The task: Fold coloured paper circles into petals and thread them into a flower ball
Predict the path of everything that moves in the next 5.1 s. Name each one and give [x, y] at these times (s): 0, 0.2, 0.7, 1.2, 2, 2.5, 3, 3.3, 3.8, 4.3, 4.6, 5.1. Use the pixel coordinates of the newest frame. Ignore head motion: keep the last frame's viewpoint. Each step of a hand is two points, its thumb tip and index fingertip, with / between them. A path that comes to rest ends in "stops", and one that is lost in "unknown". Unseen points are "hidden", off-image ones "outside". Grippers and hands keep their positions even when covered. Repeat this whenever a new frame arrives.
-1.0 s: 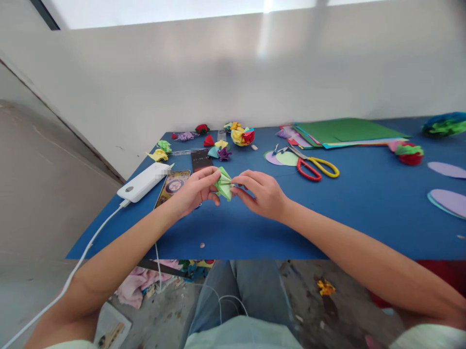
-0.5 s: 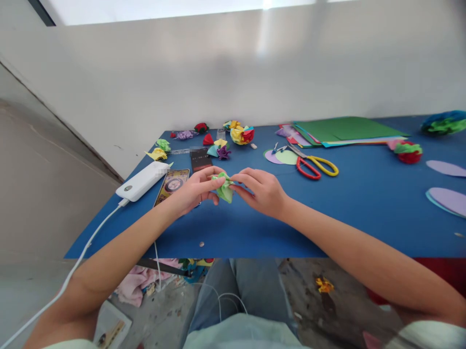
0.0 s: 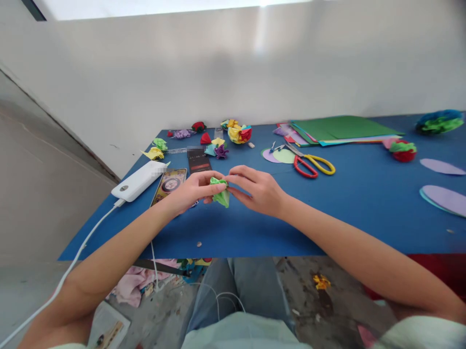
light green folded paper petal cluster: [221, 192] [217, 198] [225, 197] [224, 197] [226, 196] [226, 197] [225, 201] [227, 204] [228, 202] [226, 199] [226, 195] [222, 182]
left hand: [226, 188]/[228, 183] [225, 196]/[228, 197] [224, 192]/[227, 192] [223, 190]/[222, 193] [223, 188]/[220, 194] [223, 188]/[223, 189] [223, 192]/[222, 195] [223, 191]/[221, 198] [224, 197]/[225, 197] [227, 196]/[225, 196] [227, 196]/[227, 197] [213, 164]/[233, 176]
right hand: [233, 190]/[224, 181] [230, 195]/[224, 192] [231, 193]/[230, 194] [230, 189]/[229, 191] [233, 187]/[233, 193] [233, 188]/[230, 189] [232, 191]/[226, 193] [231, 193]/[227, 195] [231, 194]/[223, 197] [229, 192]/[227, 196] [229, 190]/[229, 196] [234, 187]/[231, 186]

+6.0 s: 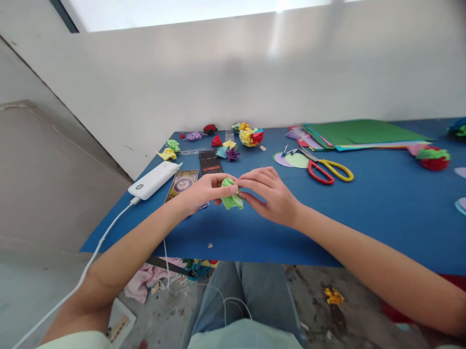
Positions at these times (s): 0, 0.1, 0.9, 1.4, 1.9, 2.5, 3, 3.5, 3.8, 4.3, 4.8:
light green folded paper petal cluster: [232, 195] [232, 195] [234, 204] [238, 206] [239, 203] [241, 205] [240, 207] [239, 213] [239, 213] [240, 208] [242, 194]
left hand: [238, 190]/[241, 185] [239, 194]/[241, 187] [241, 196]/[239, 191] [236, 196]/[237, 197] [234, 195]/[236, 198] [235, 195]/[234, 199] [236, 197]/[236, 199] [237, 202]/[236, 204] [238, 201]/[237, 203] [239, 200]/[237, 201] [241, 202]/[239, 198]
right hand: [243, 195]/[235, 185] [242, 199]/[234, 181] [242, 198]/[240, 196] [242, 196]/[242, 197] [244, 192]/[241, 194] [244, 194]/[241, 194] [246, 198]/[240, 196] [242, 200]/[239, 203] [242, 200]/[241, 203] stops

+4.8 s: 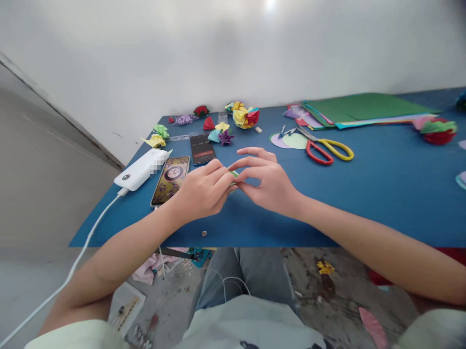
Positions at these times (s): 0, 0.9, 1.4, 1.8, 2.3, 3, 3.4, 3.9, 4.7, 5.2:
light green folded paper petal cluster: [234, 179] [228, 190] [232, 198] [222, 174] [222, 185] [222, 189] [225, 186] [228, 188] stops
left hand: [233, 188]/[231, 184] [225, 180]/[224, 183] [233, 187]/[228, 190] [212, 147]/[238, 167] [229, 173]/[237, 178] [225, 160]/[232, 192] [231, 175]/[231, 171] [228, 182]/[230, 186] [227, 179]/[224, 184] [228, 181]/[226, 186]
right hand: [238, 180]/[237, 187] [237, 182]/[231, 187] [234, 185]/[233, 190] [242, 175]/[235, 174] [238, 183]/[230, 170] [232, 185]/[223, 173] [235, 182]/[230, 180] [233, 184]/[235, 180] stops

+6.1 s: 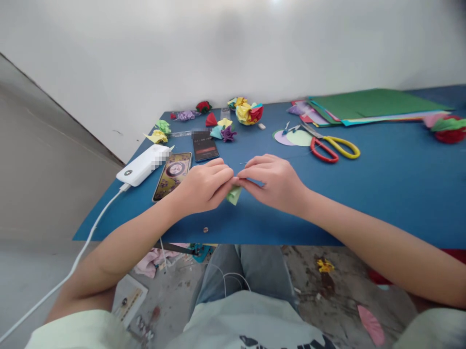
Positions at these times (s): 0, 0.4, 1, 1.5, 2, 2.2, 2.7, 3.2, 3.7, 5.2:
light green folded paper petal cluster: [234, 194] [235, 195] [235, 180] [236, 168] [236, 170] [234, 171] [238, 153] [238, 166] [239, 169] [232, 178]
left hand: [233, 184]/[228, 188] [235, 183]/[229, 187] [235, 184]/[234, 183] [235, 184]/[236, 183] [236, 182]/[228, 185] [236, 184]/[229, 186] [225, 166]/[232, 151] [221, 162]/[233, 151] [234, 172]/[234, 163] [231, 172]/[228, 178]
right hand: [239, 180]/[238, 182] [239, 181]/[237, 186] [237, 180]/[234, 185] [241, 177]/[241, 183] [238, 177]/[239, 180] [238, 179]/[240, 182] [250, 158]/[244, 155] [255, 161]/[241, 160] [242, 170]/[238, 165] [242, 185]/[238, 183]

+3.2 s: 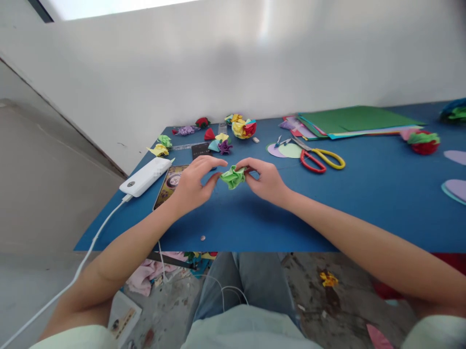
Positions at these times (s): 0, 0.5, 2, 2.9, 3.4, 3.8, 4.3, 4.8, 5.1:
light green folded paper petal cluster: [233, 177] [234, 180] [228, 188] [238, 202] [241, 198] [230, 184] [229, 181] [222, 182] [222, 180]
purple folded paper petal cluster: [225, 147] [225, 147] [225, 147] [220, 146] [234, 156] [235, 164] stops
left hand: [218, 173]/[228, 164] [229, 182]/[229, 174] [227, 182]/[225, 188] [228, 192]/[230, 194] [226, 190]/[226, 197] [221, 179]/[222, 178] [219, 176]/[217, 177] [214, 177]/[212, 179] [210, 174]/[211, 177]
right hand: [249, 173]/[236, 171] [237, 181]/[233, 177] [237, 195]/[234, 193] [225, 144]/[222, 146] [236, 150]/[241, 156] [236, 157]/[237, 161] [232, 166]/[239, 167] stops

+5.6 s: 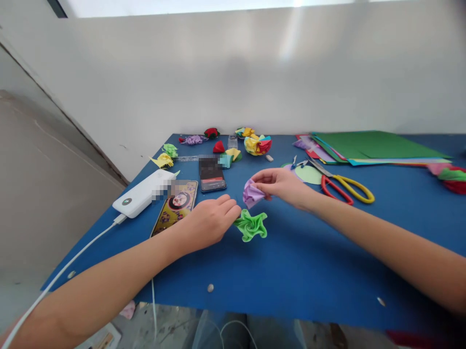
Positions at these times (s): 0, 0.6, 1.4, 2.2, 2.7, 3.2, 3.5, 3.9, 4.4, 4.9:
light green folded paper petal cluster: [252, 226] [249, 245] [245, 231] [241, 241] [242, 245] [254, 236] [251, 235] [244, 260] [247, 240] [250, 224]
purple folded paper petal cluster: [253, 194] [270, 249] [264, 250] [259, 260] [261, 264] [263, 265] [262, 264] [266, 272] [264, 267] [261, 254]
left hand: [226, 216]/[231, 221] [236, 224]/[233, 229] [251, 238]/[251, 230] [239, 232]/[256, 233] [241, 236]/[257, 237] [246, 244]/[252, 247] [246, 241]/[247, 248] [249, 240]/[239, 252] [244, 243]/[238, 248] [245, 237]/[245, 239]
right hand: [251, 187]/[250, 186] [256, 222]/[253, 231] [255, 231]/[252, 226] [259, 238]/[259, 238] [259, 242]/[259, 241] [261, 244]/[262, 245] [263, 244]/[256, 245] [259, 243]/[256, 248] [261, 244]/[253, 249] [260, 236]/[257, 234]

